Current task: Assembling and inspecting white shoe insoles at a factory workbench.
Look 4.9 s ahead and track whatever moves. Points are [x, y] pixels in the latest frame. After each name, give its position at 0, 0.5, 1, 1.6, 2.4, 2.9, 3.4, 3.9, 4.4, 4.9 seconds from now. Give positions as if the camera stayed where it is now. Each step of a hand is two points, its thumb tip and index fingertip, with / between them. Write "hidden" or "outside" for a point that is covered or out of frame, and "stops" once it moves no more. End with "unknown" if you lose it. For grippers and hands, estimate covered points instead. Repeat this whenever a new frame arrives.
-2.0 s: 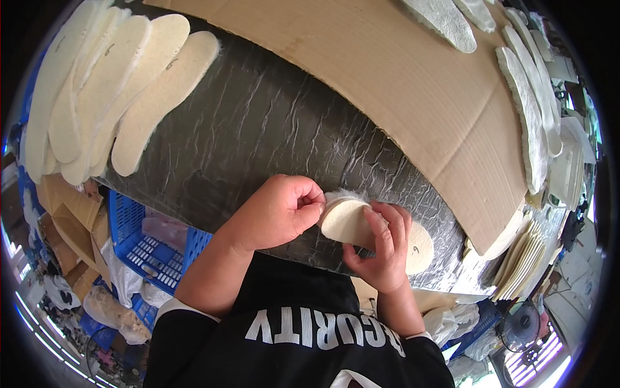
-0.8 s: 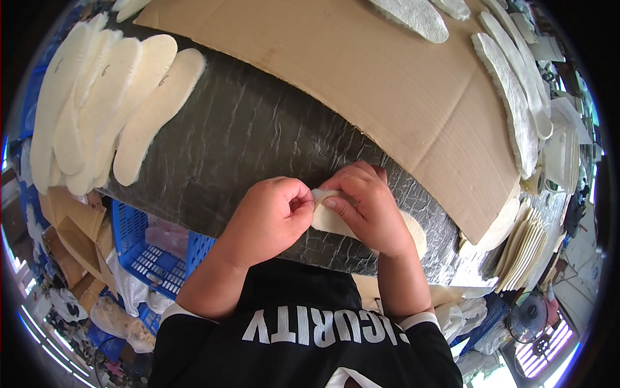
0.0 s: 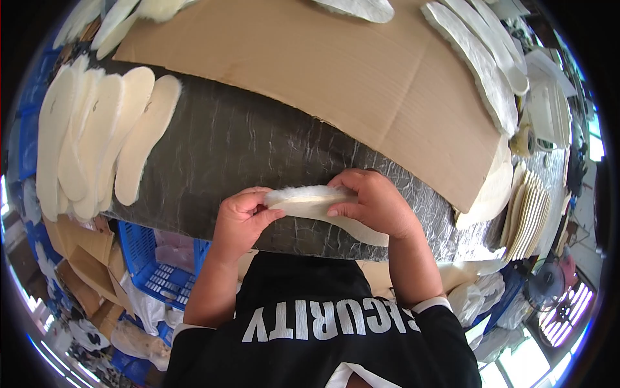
cream insole with fleece backing: [327, 207] [330, 214] [330, 221] [323, 228] [340, 264] [327, 250] [319, 219] [330, 220] hidden [32, 146]
left hand: [281, 216]/[280, 200] [275, 218]/[271, 193] [289, 234]/[280, 196] [280, 241]/[270, 160] [307, 255]/[303, 237] [295, 241]/[288, 228] [307, 227]/[310, 185] [308, 242]/[313, 210] [21, 181]/[17, 171] [303, 32]/[304, 31]
right hand: [327, 214]/[332, 186] [326, 228]/[332, 206] [314, 243]/[328, 224] [327, 216]/[332, 211] [304, 227]/[291, 236] [310, 245]/[322, 237] [313, 253]/[331, 196] [364, 243]/[376, 202] [362, 216]/[366, 205] [388, 184]/[393, 180]

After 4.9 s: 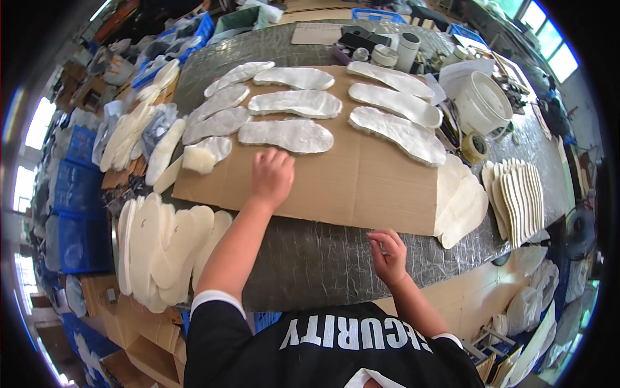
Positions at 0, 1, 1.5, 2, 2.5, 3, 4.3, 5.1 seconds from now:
white fleece insole layer: [286, 135] [345, 266] stops
cream felt insole layer: hidden [441, 190] [440, 189] [519, 226] [388, 266] [349, 272] [346, 270] [358, 274]
left hand: [290, 169]/[290, 168] [388, 271]/[388, 266] [413, 246]/[421, 228] [446, 228]/[435, 227] [383, 307]/[368, 272] [326, 303]/[325, 281] [323, 298]/[324, 276] [342, 307]/[336, 278]
right hand: [370, 242]/[371, 238] [411, 235]/[422, 221] [436, 200]/[435, 201] [508, 245]/[509, 247] [393, 311]/[397, 302] [382, 281]/[374, 264] [382, 280]/[373, 264] [364, 300]/[362, 260]

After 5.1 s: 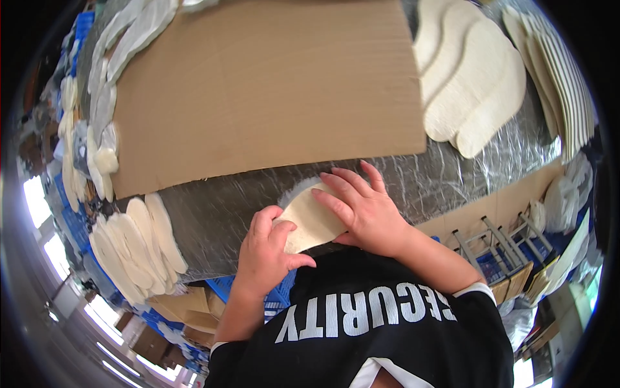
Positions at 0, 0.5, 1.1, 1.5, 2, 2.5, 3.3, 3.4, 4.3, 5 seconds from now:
white fleece insole layer: [296, 191] [296, 191] [296, 191] [296, 191] [296, 191] [281, 196] [277, 188] [277, 188] [284, 194] [271, 203]
cream felt insole layer: [312, 218] [317, 225] [313, 225] [308, 223] [300, 214] [305, 213] [305, 204] [306, 204] [297, 214] [280, 221]
left hand: [309, 260]/[287, 226] [279, 233]/[271, 229] [284, 230]/[275, 228] [265, 247]/[259, 241] [245, 223]/[252, 220] [265, 212]/[272, 214] [260, 214]/[267, 218] [260, 214]/[267, 218] [272, 228]/[268, 228] [264, 225]/[266, 227]
right hand: [342, 241]/[314, 194] [353, 250]/[331, 203] [339, 258]/[311, 220] [334, 242]/[303, 215] [300, 233]/[260, 211] [314, 227]/[272, 200] [308, 217]/[268, 192] [308, 215]/[267, 193] [308, 227]/[269, 198] [277, 235]/[237, 200]

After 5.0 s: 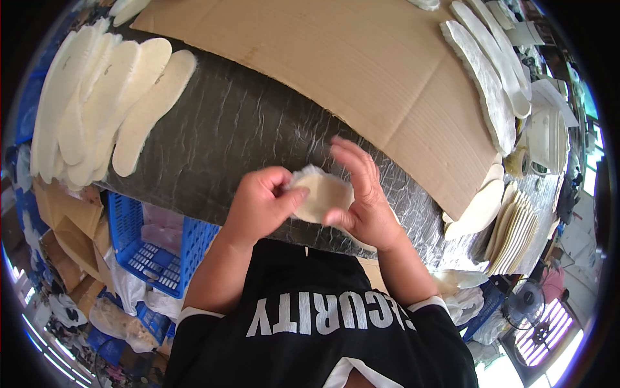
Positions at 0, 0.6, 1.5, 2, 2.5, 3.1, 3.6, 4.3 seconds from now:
white fleece insole layer: [334, 180] [343, 250] [329, 220] [335, 245] [342, 238] [400, 236] [404, 268] [378, 277]
cream felt insole layer: [337, 201] [339, 239] [321, 221] [329, 235] [332, 238] [380, 230] [378, 267] [350, 271]
left hand: [302, 192]/[297, 195] [309, 237]/[322, 215] [300, 219]/[306, 183] [301, 227]/[297, 217] [305, 231]/[307, 228] [371, 256]/[375, 249] [378, 266]/[390, 269] [345, 273]/[354, 274]
right hand: [317, 210]/[332, 156] [325, 263]/[299, 212] [321, 232]/[349, 189] [343, 245]/[350, 237] [345, 244]/[350, 238] [394, 239]/[384, 215] [390, 252]/[380, 251] [352, 260]/[349, 263]

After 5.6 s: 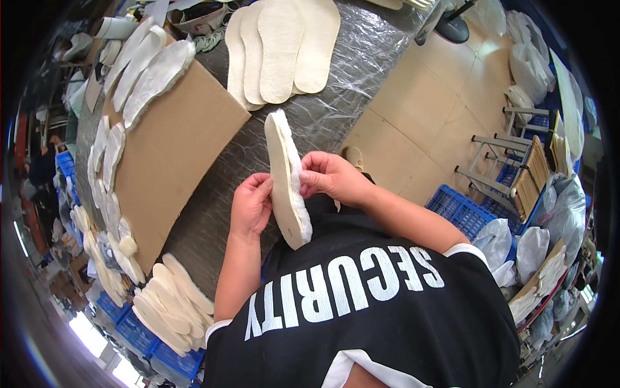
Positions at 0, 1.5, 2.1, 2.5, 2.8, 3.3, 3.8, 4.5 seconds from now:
white fleece insole layer: [294, 179] [308, 184] [305, 201] [309, 209] [310, 215] stops
cream felt insole layer: [282, 181] [307, 177] [306, 195] [307, 200] [307, 203] [306, 205] [310, 203] [311, 208]
left hand: [269, 179]/[270, 177] [291, 199]/[289, 185] [306, 213]/[309, 209] [302, 218]/[301, 213] [302, 216]/[300, 209] [304, 227]/[303, 224] [303, 215]/[304, 211] [304, 215]/[301, 208]
right hand: [297, 180]/[295, 178] [327, 187]/[327, 175] [313, 199]/[317, 204] [310, 201]/[313, 206] [308, 206]/[314, 211] [314, 205]/[318, 204] [323, 204]/[324, 202] [325, 220]/[321, 210]

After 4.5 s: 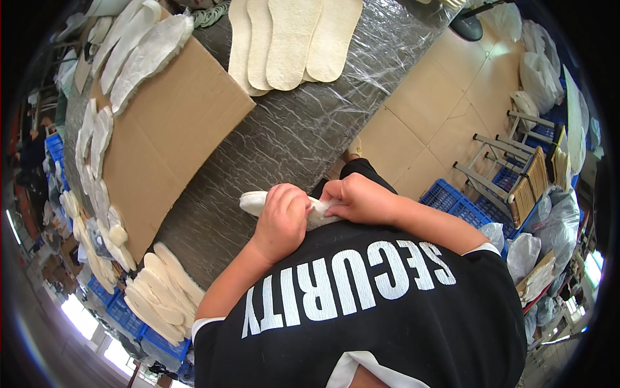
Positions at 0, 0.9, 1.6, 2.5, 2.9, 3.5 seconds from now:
white fleece insole layer: [316, 215] [313, 216] [308, 214] [297, 177] [296, 156] [304, 175]
cream felt insole layer: [315, 204] [313, 210] [308, 207] [287, 156] [300, 169] [306, 182]
left hand: [307, 211]/[304, 205] [302, 218]/[304, 209] [289, 213]/[293, 201] [287, 204]/[266, 184] [277, 200]/[263, 183] [291, 192]/[292, 194]
right hand: [328, 217]/[324, 206] [325, 222]/[330, 210] [324, 224]/[324, 205] [328, 177]/[319, 162] [328, 169]/[304, 144] [316, 187]/[303, 185]

